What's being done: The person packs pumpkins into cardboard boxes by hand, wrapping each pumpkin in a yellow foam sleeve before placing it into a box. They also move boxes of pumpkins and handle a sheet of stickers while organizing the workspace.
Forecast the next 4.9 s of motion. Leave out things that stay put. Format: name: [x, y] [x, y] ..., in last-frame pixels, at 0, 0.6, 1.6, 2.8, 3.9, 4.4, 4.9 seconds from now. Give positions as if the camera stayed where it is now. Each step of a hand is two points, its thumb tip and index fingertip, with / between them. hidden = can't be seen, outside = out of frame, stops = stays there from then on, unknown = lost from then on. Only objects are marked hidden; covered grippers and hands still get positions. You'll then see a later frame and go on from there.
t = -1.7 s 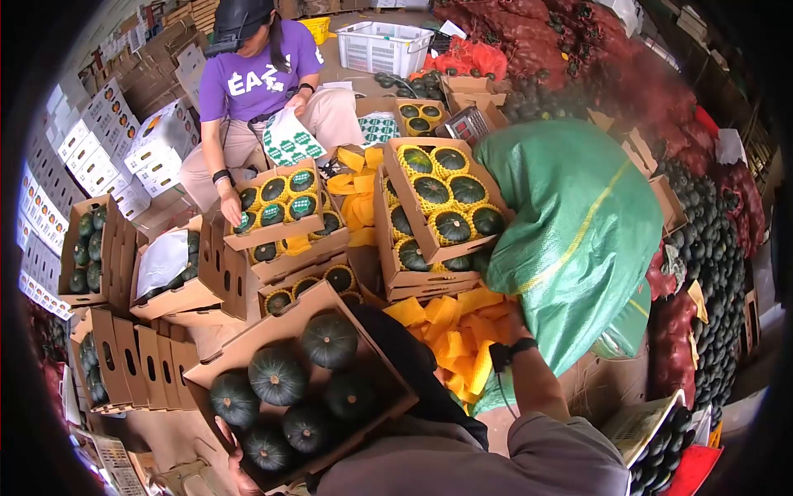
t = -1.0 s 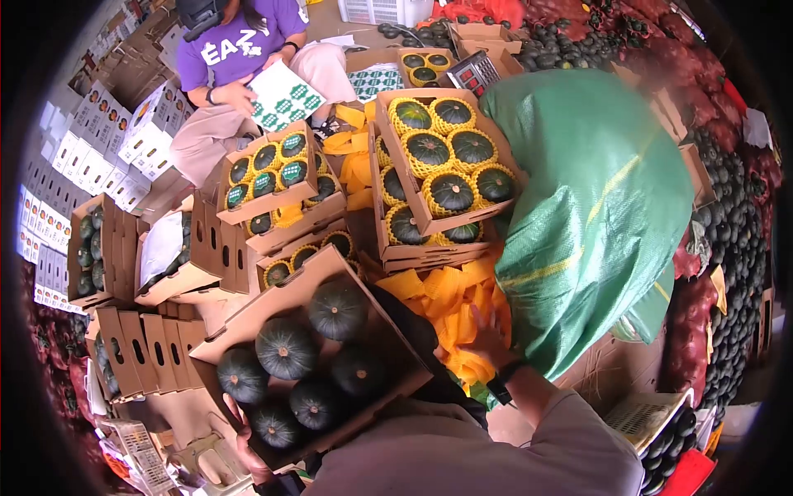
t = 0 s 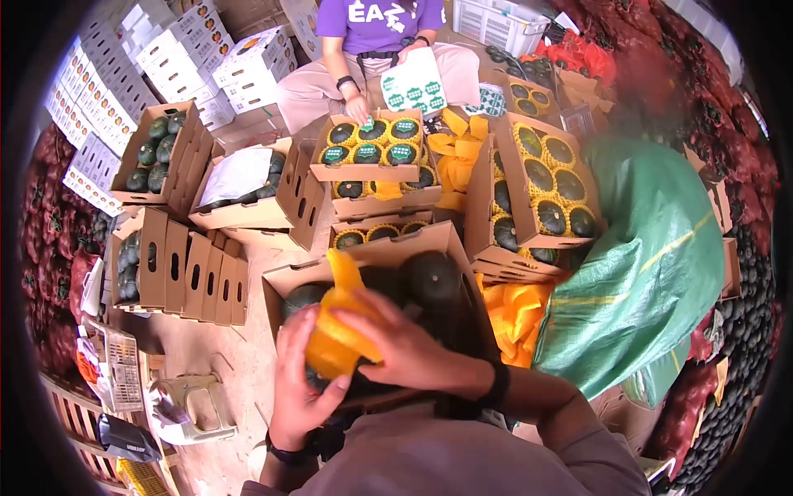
dark green pumpkin: hidden hidden hidden [428, 320] [395, 345] [444, 339] hidden
yellow foam net sleeve: [343, 329] [363, 348] [424, 351] [382, 336] [394, 342] [430, 339] hidden
yellow foam net sleeve: [346, 275] [322, 307] [322, 307] [322, 307] [322, 307] [324, 311] [399, 369]
yellow foam net sleeve: [328, 353] [313, 367] stops
left hand: [354, 381]/[320, 316] [356, 358]/[365, 334] [378, 349]/[393, 334] [413, 375]/[383, 321] [388, 352]/[368, 309] [366, 328]/[346, 285] [406, 350]/[399, 338]
right hand: [371, 357]/[351, 311] [393, 365]/[385, 342] [463, 315]/[425, 312] [430, 346]/[443, 291] [414, 339]/[404, 297] [436, 377]/[422, 327] [467, 320]/[443, 311]

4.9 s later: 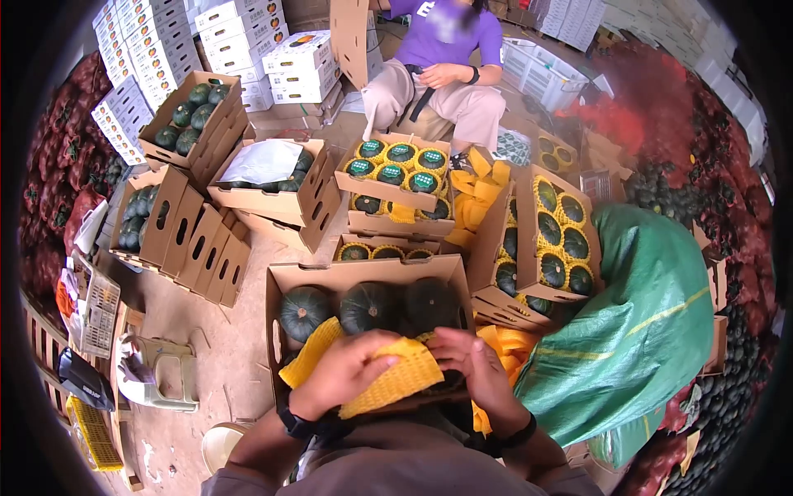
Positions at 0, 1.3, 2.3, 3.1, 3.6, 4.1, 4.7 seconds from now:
dark green pumpkin: [431, 304] hidden [421, 302] [381, 330] [375, 348] [424, 291] [406, 305]
yellow foam net sleeve: [392, 376] [440, 351] [355, 335] [379, 320] [370, 346] [410, 292] [399, 307]
yellow foam net sleeve: [310, 353] [310, 353] [310, 353] [310, 353] [310, 353] [322, 339] [365, 388]
left hand: [399, 360]/[395, 348] [400, 364]/[390, 305] [357, 347]/[361, 310] [388, 351]/[353, 297] [329, 345]/[356, 304] [323, 348]/[318, 314] [364, 382]/[348, 370]
right hand: [461, 345]/[440, 333] [473, 338]/[440, 334] [405, 327]/[412, 272] [431, 317]/[445, 305] [415, 336]/[408, 297] [413, 314]/[436, 254] [379, 362]/[369, 358]

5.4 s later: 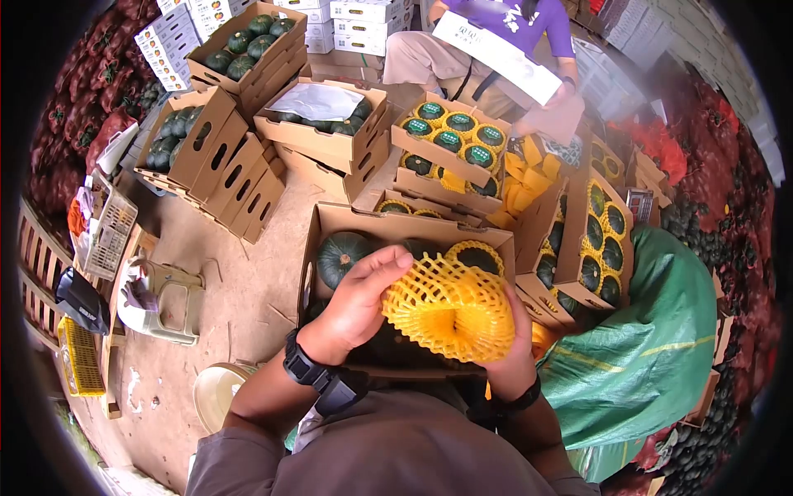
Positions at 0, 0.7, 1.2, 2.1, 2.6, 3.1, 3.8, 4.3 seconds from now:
dark green pumpkin: hidden [394, 344] [413, 343] [412, 326] [411, 331] [426, 342] [401, 336] [399, 337]
yellow foam net sleeve: [449, 308] [400, 358] [414, 336] [413, 326] [409, 327] [425, 337] [390, 334] [400, 334]
left hand: [400, 265]/[422, 256] [375, 328]/[378, 298] [391, 317]/[414, 294] [382, 305]/[392, 280] [364, 300]/[399, 293] [405, 332]/[423, 315] [355, 335]/[393, 291] [360, 353]/[366, 322]
right hand: [512, 286]/[466, 270] [422, 374]/[433, 326] [455, 326]/[440, 306] [441, 330]/[446, 286] [446, 325]/[427, 292] [449, 330]/[439, 286] [394, 376]/[410, 304] [403, 364]/[398, 325]

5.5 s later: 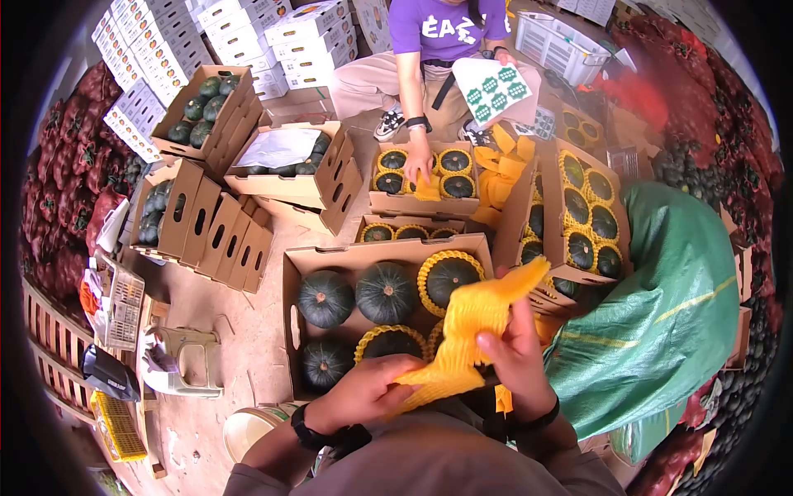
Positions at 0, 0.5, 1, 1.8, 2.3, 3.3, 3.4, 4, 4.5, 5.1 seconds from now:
dark green pumpkin: [387, 293] [387, 293] [387, 293] [387, 293] [366, 295] [348, 330] [345, 328] [340, 328] [347, 343] [368, 284]
yellow foam net sleeve: [444, 372] [391, 389] [409, 343] [324, 385] [311, 332] [344, 317] [341, 319] [339, 327] [337, 343] [364, 283]
yellow foam net sleeve: [493, 301] [443, 313] stops
left hand: [415, 390]/[425, 368] [384, 384]/[366, 372] [365, 355]/[380, 354] [211, 369]/[288, 350] [308, 346]/[316, 305] [346, 352]/[298, 301] [348, 352]/[298, 297] [333, 343]/[308, 299] [309, 329]/[341, 306] [324, 326]/[323, 277]
right hand: [474, 339]/[486, 282] [405, 375]/[387, 362] [435, 310]/[437, 309] [336, 385]/[339, 386] [357, 327]/[351, 260] [392, 307]/[396, 295] [389, 306]/[389, 283] [360, 334]/[378, 281] [345, 398]/[338, 306] [366, 315]/[350, 269]

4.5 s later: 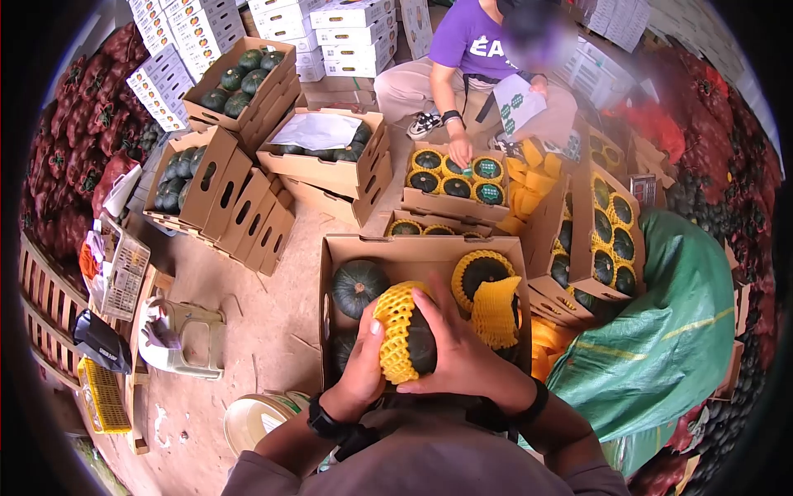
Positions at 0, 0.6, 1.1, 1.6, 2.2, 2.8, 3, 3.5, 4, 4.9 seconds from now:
dark green pumpkin: [409, 332] [420, 276] [422, 282] stops
dark green pumpkin: [359, 288] [359, 288] [359, 288] [359, 288] [359, 288] [359, 288] [359, 288] [349, 286] [398, 364] [363, 341]
yellow foam net sleeve: [399, 331] [415, 275] [419, 282] stops
yellow foam net sleeve: [496, 311] [496, 311] [500, 316] [458, 381] [469, 319] [419, 369] [388, 406] [285, 346] [350, 317] [348, 344]
left hand: [371, 315]/[398, 295] [367, 315]/[373, 265] [388, 331]/[376, 277] [467, 379]/[452, 367] [457, 350]/[458, 316] [421, 370]/[415, 358] [290, 408]/[387, 417] [271, 374]/[278, 313] [353, 397]/[369, 314] [307, 329]/[362, 305]
right hand: [400, 389]/[413, 293] [412, 307]/[405, 259] [494, 311]/[500, 282] [496, 356]/[470, 350] [474, 317]/[492, 314] [474, 312]/[426, 319] [415, 327]/[411, 346] [345, 319]/[334, 261] [391, 342]/[370, 327] [380, 344]/[387, 277]

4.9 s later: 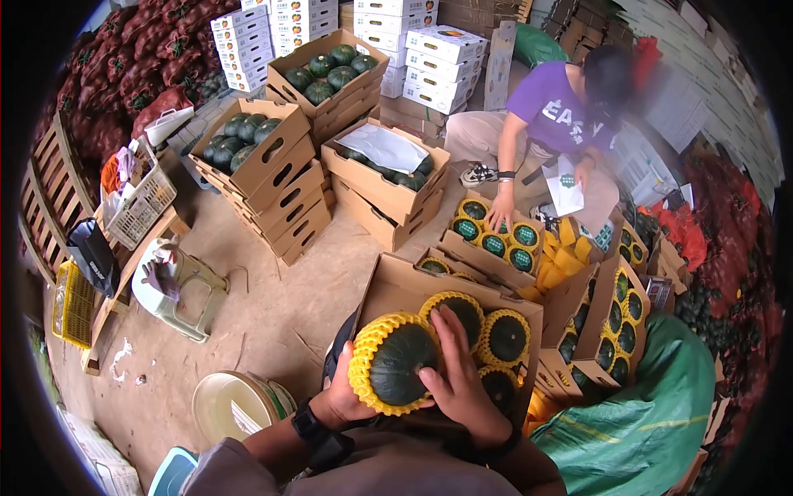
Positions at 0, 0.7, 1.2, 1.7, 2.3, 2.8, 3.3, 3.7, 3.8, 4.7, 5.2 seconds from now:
dark green pumpkin: [399, 363] [386, 302] [403, 309] stops
yellow foam net sleeve: [389, 362] [381, 300] [404, 309] stops
yellow foam net sleeve: hidden hidden hidden hidden hidden [539, 397] [448, 407] [484, 353] [485, 355] [405, 397] [315, 340]
left hand: [353, 337]/[408, 330] [349, 336]/[338, 342] [364, 329]/[352, 337] [405, 364]/[398, 358] [446, 401]/[433, 360] [501, 414]/[510, 377] [461, 405]/[427, 387] [491, 403]/[484, 348] [483, 396]/[477, 340] [279, 384]/[398, 364] [263, 356]/[301, 294]
right hand: [423, 370]/[444, 313] [372, 328]/[378, 280] [540, 397]/[539, 397] [512, 409]/[517, 406] [535, 395]/[546, 387] [555, 395]/[573, 377] [486, 398]/[461, 393] [482, 367]/[494, 354] [486, 357]/[498, 348] [426, 370]/[411, 372] [389, 401]/[350, 369]

